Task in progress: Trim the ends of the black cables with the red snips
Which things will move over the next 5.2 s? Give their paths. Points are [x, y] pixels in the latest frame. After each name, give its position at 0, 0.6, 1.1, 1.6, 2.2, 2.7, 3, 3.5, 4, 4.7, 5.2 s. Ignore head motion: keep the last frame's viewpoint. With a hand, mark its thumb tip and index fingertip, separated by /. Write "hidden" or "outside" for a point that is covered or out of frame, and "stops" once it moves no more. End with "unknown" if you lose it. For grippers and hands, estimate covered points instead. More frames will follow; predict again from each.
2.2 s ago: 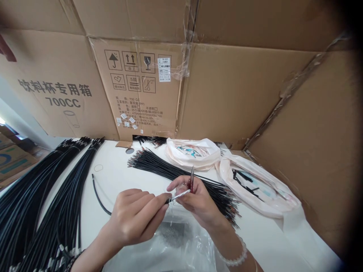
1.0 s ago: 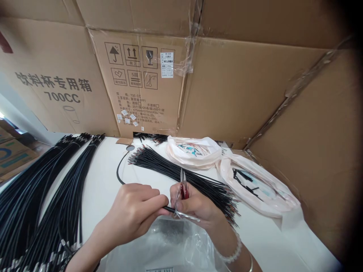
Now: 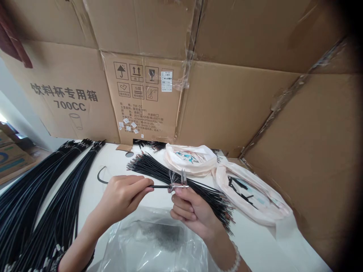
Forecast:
single black cable: [111, 184] [107, 186] [104, 186] [89, 190] [52, 186] [98, 145] [99, 142] [96, 143] [100, 144] [106, 142] [119, 142]
red snips: [184, 179] [182, 180] [181, 183] [180, 185] [183, 208] [167, 231] [160, 231] [158, 232] [158, 234] [158, 232] [155, 234]
left hand: [150, 187]/[150, 186] [151, 191]/[151, 187] [150, 194]/[151, 190] [145, 193]/[155, 186] [125, 226]/[136, 220] [124, 238]/[115, 248] [125, 242]/[131, 236] [127, 242]/[133, 237] [130, 245]/[136, 237] [130, 241]/[135, 237] [131, 237]/[123, 248]
right hand: [174, 190]/[173, 195] [174, 192]/[175, 198] [176, 197]/[173, 200] [176, 199]/[173, 202] [184, 213]/[182, 219] [168, 237]/[174, 232] [175, 227]/[168, 224] [168, 233]/[161, 222] [167, 234]/[162, 226] [174, 235]/[165, 234] [167, 236]/[162, 237]

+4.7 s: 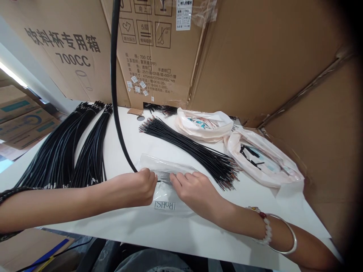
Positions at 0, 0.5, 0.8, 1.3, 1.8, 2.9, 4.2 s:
single black cable: [114, 94] [127, 96] [135, 93] [130, 94] [126, 97] [126, 112] [130, 92]
red snips: [169, 178] [166, 179] [166, 179] [165, 178] [169, 178] [164, 184] [167, 180]
yellow rubber band: hidden [133, 23] [148, 59] [134, 79] [122, 76] [125, 106] [130, 161]
left hand: [146, 181]/[150, 179] [147, 179]/[141, 184] [146, 178]/[140, 186] [146, 177]/[141, 186] [145, 176]/[140, 184] [149, 172]/[143, 179] [149, 173]/[150, 175]
right hand: [183, 181]/[175, 180] [177, 182]/[172, 182] [176, 180]/[174, 183] [177, 180]/[174, 184] [183, 178]/[178, 182] [174, 182]/[171, 186] [176, 177]/[177, 182]

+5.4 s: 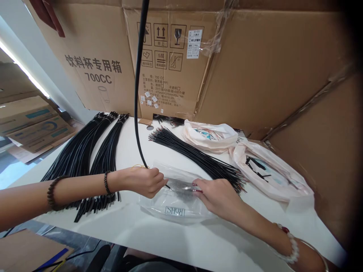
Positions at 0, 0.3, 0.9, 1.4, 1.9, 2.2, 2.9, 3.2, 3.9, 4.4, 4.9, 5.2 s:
single black cable: [137, 91] [145, 91] [166, 91] [159, 94] [137, 75] [131, 76] [144, 105] [146, 108] [143, 104] [139, 103] [150, 107] [147, 107]
red snips: [195, 188] [172, 152] [150, 154] hidden [187, 95] [181, 128] [188, 192] [183, 191] [179, 189] [178, 187] [182, 185] [179, 188]
yellow rubber band: [140, 167] [144, 168] [153, 171] outside [160, 102] [152, 112] [131, 135] stops
left hand: [158, 180]/[164, 179] [163, 182]/[167, 182] [165, 186]/[165, 185] [168, 186]/[170, 180] [167, 186]/[168, 181] [165, 186]/[167, 181] [164, 185]/[166, 185] [162, 184]/[166, 185] [163, 182]/[163, 180] [161, 179]/[160, 180] [164, 174]/[160, 175] [165, 173]/[162, 175]
right hand: [197, 188]/[197, 187] [163, 158]/[164, 163] [151, 177]/[154, 166] outside [160, 109]/[165, 105] [173, 131]/[176, 127] [191, 192]/[194, 188] [189, 188]/[190, 189] [184, 185]/[188, 187] [182, 185]/[185, 187] [189, 183]/[190, 184] [185, 185]/[187, 185]

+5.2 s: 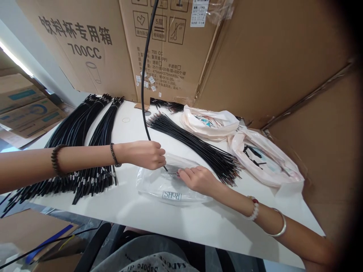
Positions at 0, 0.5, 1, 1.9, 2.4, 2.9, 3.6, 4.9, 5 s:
single black cable: [142, 87] [135, 102] [131, 106] [134, 118] [138, 122] [133, 125] stops
left hand: [162, 159]/[159, 161] [160, 159]/[156, 160] stops
right hand: [183, 172]/[184, 171] [181, 170]/[183, 173] [184, 171]/[186, 172] [181, 169]/[184, 172] [180, 170]/[181, 174] [183, 171]/[184, 173] [182, 175]/[185, 176] [184, 176]/[188, 178] [184, 176]/[189, 178]

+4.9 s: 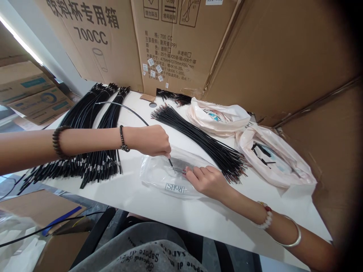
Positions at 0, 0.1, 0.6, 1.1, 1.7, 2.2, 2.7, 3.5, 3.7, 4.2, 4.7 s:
single black cable: [136, 114] [136, 114] [135, 116] [132, 118] [123, 119] [126, 118] [129, 117] [107, 142] [113, 137] [109, 153] [117, 162]
red snips: [183, 172] [185, 172] [182, 171] [179, 171] [178, 169] [179, 166] [177, 166] [202, 160] [205, 161] [193, 155] [169, 158]
right hand: [188, 169]/[192, 171] [188, 169]/[193, 172] [187, 168]/[190, 171] [183, 168]/[189, 171] [182, 167]/[185, 168] [185, 164]/[185, 166] [185, 164]/[183, 166] [196, 163]/[200, 159] [196, 163]/[201, 157] [191, 155]/[197, 152] [169, 163]/[174, 151]

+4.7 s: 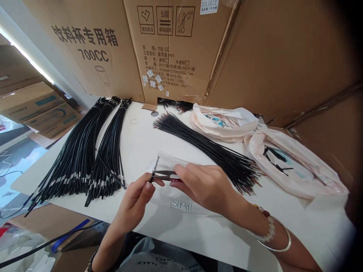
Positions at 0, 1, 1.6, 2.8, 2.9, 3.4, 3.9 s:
single black cable: [118, 181] [117, 181] [117, 181] [116, 183] [116, 183] [106, 148] [102, 114]
red snips: [171, 178] [170, 182] [173, 186] [174, 189] [175, 188] [214, 182] [212, 194]
left hand: [149, 184]/[158, 185] [149, 188]/[159, 192] [149, 191]/[156, 198] [147, 193]/[155, 202] [148, 193]/[156, 202] [149, 134]/[147, 133] [152, 165]/[153, 175]
right hand: [172, 184]/[176, 169] [171, 188]/[178, 175] [173, 191]/[179, 180] [174, 196]/[181, 183] [174, 196]/[181, 183] [208, 187]/[207, 180] [203, 198]/[206, 189]

